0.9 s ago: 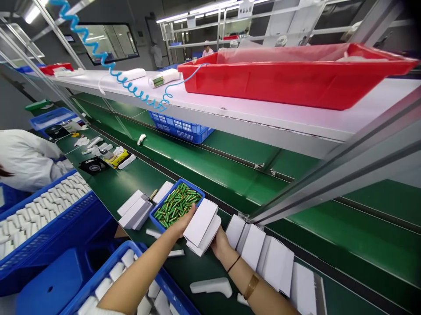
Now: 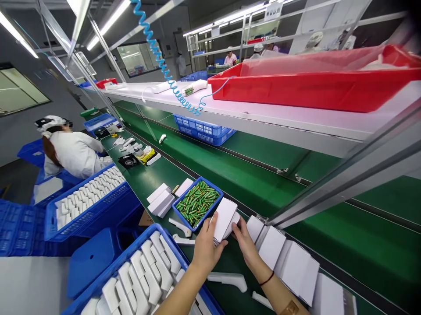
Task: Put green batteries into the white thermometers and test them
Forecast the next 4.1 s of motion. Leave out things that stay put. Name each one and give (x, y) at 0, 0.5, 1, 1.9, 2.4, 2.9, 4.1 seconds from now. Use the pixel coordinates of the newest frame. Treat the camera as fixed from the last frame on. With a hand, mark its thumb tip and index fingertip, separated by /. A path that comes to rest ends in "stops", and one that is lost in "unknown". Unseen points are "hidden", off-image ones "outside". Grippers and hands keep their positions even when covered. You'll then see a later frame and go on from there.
stack of white boxes: (224, 218) (219, 220) (204, 227) (247, 241) (238, 237) (236, 215) (245, 223)
stack of white boxes: (232, 224) (226, 225) (221, 225) (221, 225) (221, 225) (223, 204) (232, 210)
white box: (328, 296) (328, 296) (328, 296) (328, 296) (328, 296) (328, 296) outside
left hand: (222, 242)/(216, 212) (215, 232)/(205, 210) (203, 238)/(185, 218) (241, 256)/(236, 231) (206, 229)/(208, 230) (217, 206)/(220, 207) (332, 312)/(319, 271)
right hand: (234, 221)/(235, 212) (234, 236)/(230, 225) (236, 242)/(230, 233) (253, 244)/(242, 237) (235, 245)/(242, 237) unknown

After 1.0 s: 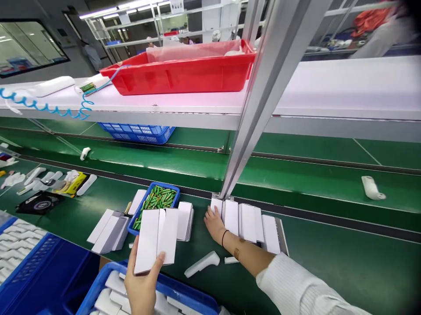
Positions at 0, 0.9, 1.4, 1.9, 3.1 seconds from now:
stack of white boxes: (157, 238) (207, 223) (200, 223) (194, 204) (201, 208)
stack of white boxes: (184, 220) (184, 220) (183, 220) (180, 200) (186, 203)
white box: (270, 234) (270, 234) (270, 234) (270, 234) (286, 231)
left hand: (162, 248)/(139, 238) (208, 237)/(198, 218) (170, 233)/(175, 231) (176, 204)/(181, 203) (268, 237)/(256, 214)
right hand: (203, 227)/(196, 222) (212, 222)/(205, 220) (200, 231)/(207, 219) unknown

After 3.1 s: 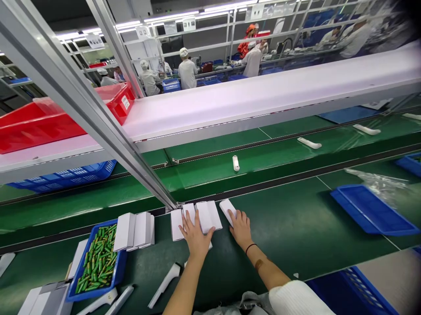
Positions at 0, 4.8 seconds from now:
right hand: (235, 225)/(229, 211) outside

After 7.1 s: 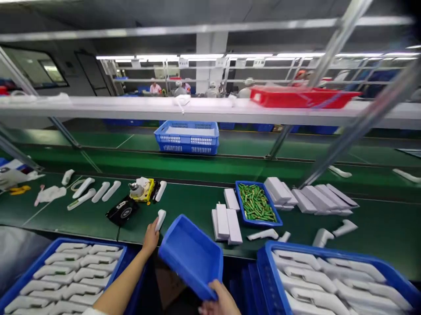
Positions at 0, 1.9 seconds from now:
empty shallow blue tray: (191, 254) (189, 203)
left hand: (160, 229)/(160, 220) (209, 246)/(209, 242)
right hand: (207, 279)/(209, 284) outside

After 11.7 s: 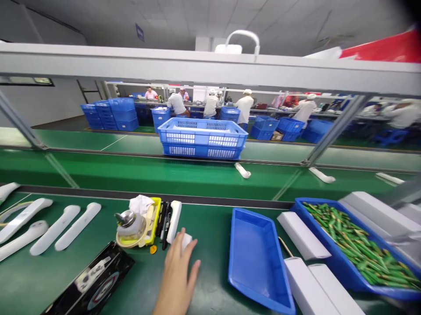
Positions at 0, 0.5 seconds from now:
white thermometer: (186, 242) (203, 232)
left hand: (191, 260)/(197, 244) (199, 242)/(210, 238)

